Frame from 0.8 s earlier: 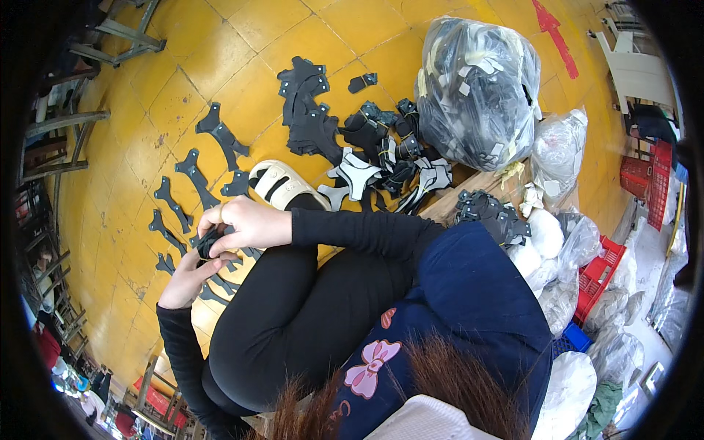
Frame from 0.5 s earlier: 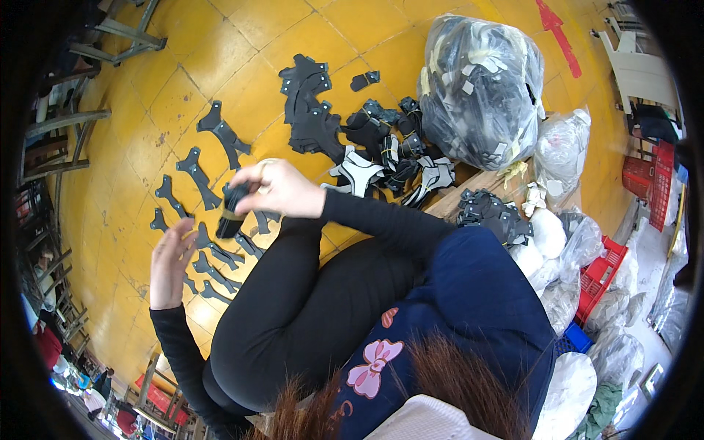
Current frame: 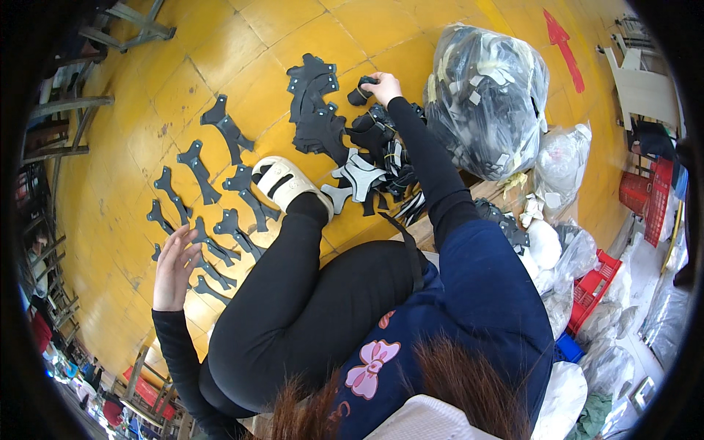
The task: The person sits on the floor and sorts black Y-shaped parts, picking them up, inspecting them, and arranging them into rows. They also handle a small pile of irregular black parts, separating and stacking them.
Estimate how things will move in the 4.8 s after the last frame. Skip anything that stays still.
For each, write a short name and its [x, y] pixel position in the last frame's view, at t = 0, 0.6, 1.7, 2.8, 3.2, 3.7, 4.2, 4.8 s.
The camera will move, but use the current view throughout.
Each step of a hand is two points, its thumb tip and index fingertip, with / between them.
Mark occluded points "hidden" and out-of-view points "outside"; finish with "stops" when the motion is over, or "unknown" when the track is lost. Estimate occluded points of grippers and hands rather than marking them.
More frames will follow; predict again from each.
longer black parts bundle with yellow band: hidden hidden [400, 152] [377, 130] [369, 79] [371, 69] stops
right hand: [358, 88]/[365, 81] [410, 112]/[414, 106] [420, 150]/[414, 143] [387, 128]/[384, 120] [382, 70]/[377, 69] [384, 80]/[397, 66] [361, 173]/[361, 157] [408, 189]/[399, 169]

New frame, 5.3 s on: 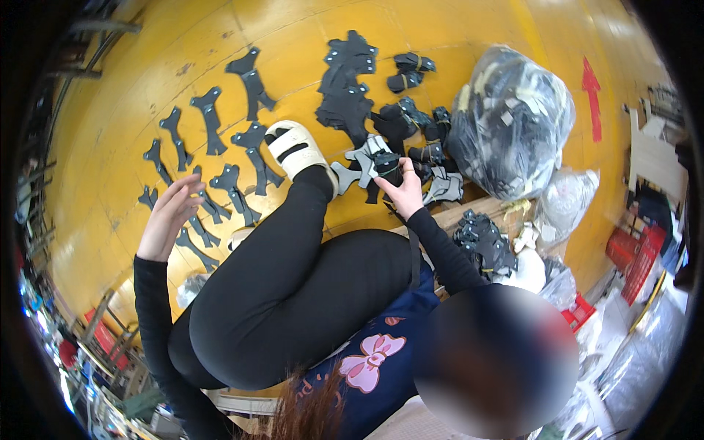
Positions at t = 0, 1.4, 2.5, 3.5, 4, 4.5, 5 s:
black parts bundle with green band: [387, 166] [227, 171] [219, 181] [226, 180] [222, 181] [246, 193] [426, 164]
left hand: [183, 188]/[196, 177] [216, 174]/[234, 159] [195, 172]/[229, 159] [208, 170]/[236, 160] [200, 172]/[232, 162] [224, 205]/[228, 181] [145, 248]/[154, 223]
right hand: [377, 179]/[395, 165] [237, 172]/[232, 158] [242, 182]/[226, 185] [248, 184]/[226, 185] [238, 179]/[232, 176] [241, 185]/[240, 167] [420, 161]/[427, 156]

